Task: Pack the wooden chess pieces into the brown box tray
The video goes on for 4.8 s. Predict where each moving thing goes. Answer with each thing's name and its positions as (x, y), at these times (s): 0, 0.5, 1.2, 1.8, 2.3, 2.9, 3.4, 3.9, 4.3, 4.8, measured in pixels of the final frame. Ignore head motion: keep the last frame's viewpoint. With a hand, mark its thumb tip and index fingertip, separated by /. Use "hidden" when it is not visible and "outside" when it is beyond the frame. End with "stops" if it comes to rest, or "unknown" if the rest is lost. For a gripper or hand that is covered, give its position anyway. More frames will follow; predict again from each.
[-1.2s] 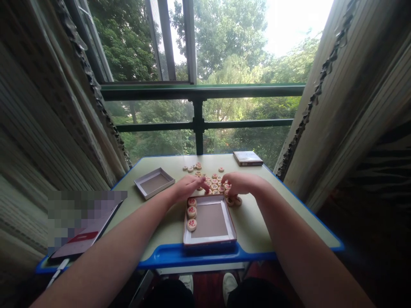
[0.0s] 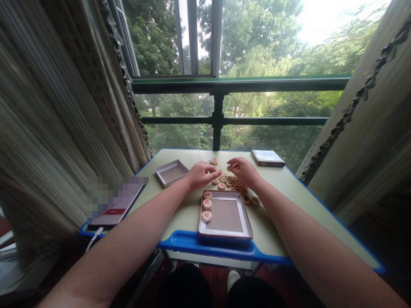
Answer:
brown box tray: (225, 216) (225, 216) (225, 216) (225, 216) (225, 216) (225, 216) (225, 216) (225, 216) (225, 215) (220, 207)
round wooden chess piece with red character: (217, 173) (217, 170) (218, 170) (211, 202) (207, 213) (207, 214) (206, 213) (202, 203) stops
left hand: (221, 173)/(217, 177) (220, 174)/(221, 171) (217, 170)/(218, 168) (212, 164)/(214, 169) (211, 169)/(212, 174) (211, 170)/(211, 174) (211, 171)/(212, 175) (204, 180)/(204, 184) (204, 185)/(206, 187) (213, 184)/(208, 187)
right hand: (229, 167)/(226, 165) (218, 169)/(217, 167) (219, 174)/(219, 169) (214, 209)/(217, 201) (208, 217)/(213, 212) (209, 218)/(211, 211) (209, 214)/(210, 211) (225, 172)/(226, 174) (225, 193)/(222, 192) (222, 187)/(221, 186)

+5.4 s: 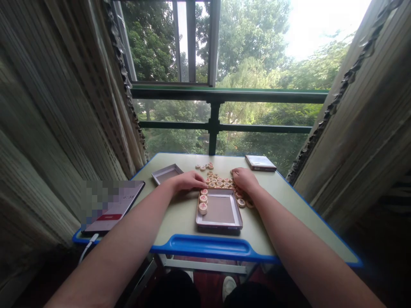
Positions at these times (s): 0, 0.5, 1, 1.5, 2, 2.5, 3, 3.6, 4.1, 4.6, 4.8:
round wooden chess piece with red character: (211, 164) (211, 164) (214, 163) (210, 157) (215, 185) (208, 205) (210, 216) (208, 216) (204, 219) (200, 220) (200, 219)
right hand: (234, 171)/(230, 172) (234, 174)/(229, 172) (216, 166)/(212, 165) (210, 158)/(209, 155) (215, 189)/(214, 188) (214, 204)/(210, 203) (216, 206)/(214, 203) (212, 219)/(209, 219) (212, 217)/(211, 218) (206, 219)/(210, 217) (205, 220)/(212, 213)

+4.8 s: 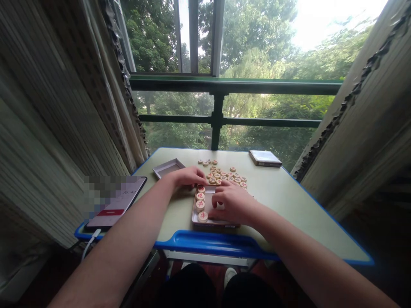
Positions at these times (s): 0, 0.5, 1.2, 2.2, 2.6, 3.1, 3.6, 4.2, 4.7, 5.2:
right hand: (208, 217)/(215, 210) (205, 218)/(214, 209) (202, 207)/(198, 208) (235, 165)/(233, 167) (234, 175)/(226, 176) (233, 180)/(224, 184) (236, 171)/(235, 169) (232, 175)/(228, 175) (227, 176)/(224, 173) (227, 176)/(225, 177)

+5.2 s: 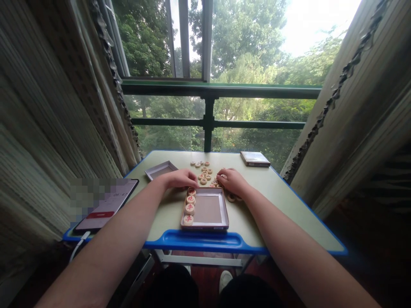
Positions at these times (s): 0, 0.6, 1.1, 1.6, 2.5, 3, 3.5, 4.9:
round wooden chess piece with red character: (218, 179) (224, 168) (206, 184) (206, 199) (190, 210) (183, 217) (181, 215) (186, 219)
left hand: (201, 187)/(195, 189) (200, 187)/(195, 188) (201, 187)/(194, 188) (200, 187)/(194, 188) (199, 187)/(194, 187) (197, 187)/(194, 187) (197, 187)/(193, 187) (197, 177)/(199, 176)
right hand: (218, 175)/(217, 176) (224, 166)/(221, 166) (209, 186)/(205, 183) (208, 197)/(202, 196) (197, 213)/(188, 209) (192, 219)/(185, 221) (188, 219)/(185, 218) (213, 189)/(204, 189)

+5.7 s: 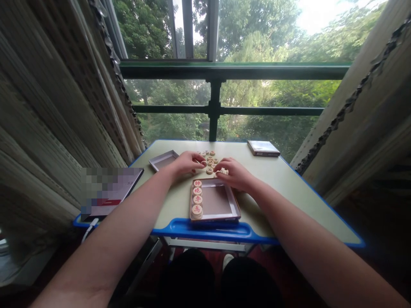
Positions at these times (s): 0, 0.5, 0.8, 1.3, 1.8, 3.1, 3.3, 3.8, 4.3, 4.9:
round wooden chess piece with red character: (204, 163) (210, 169) (210, 170) (206, 189) stops
left hand: (207, 168)/(206, 163) (210, 174)/(215, 160) (209, 170)/(214, 163) (206, 180)/(208, 179) stops
right hand: (218, 173)/(213, 173) (212, 174)/(208, 168) (211, 174)/(210, 171) (207, 191)/(206, 187) (210, 189)/(210, 187) (223, 170)/(219, 171) (236, 164)/(233, 162) (233, 165)/(231, 166) stops

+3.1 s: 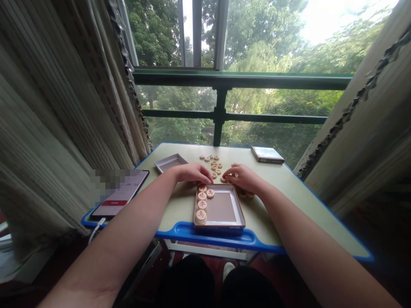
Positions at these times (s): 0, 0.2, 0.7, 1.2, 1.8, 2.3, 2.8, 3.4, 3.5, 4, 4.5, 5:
right hand: (227, 175)/(223, 176) (240, 169)/(237, 167) (237, 170)/(235, 170) (237, 170)/(234, 169) (236, 170)/(234, 170) (246, 173)/(242, 170) (235, 166)/(232, 165) (239, 169)/(236, 168) (239, 169)/(237, 167) (237, 168)/(237, 166) (237, 165)/(236, 164) (238, 161)/(233, 160)

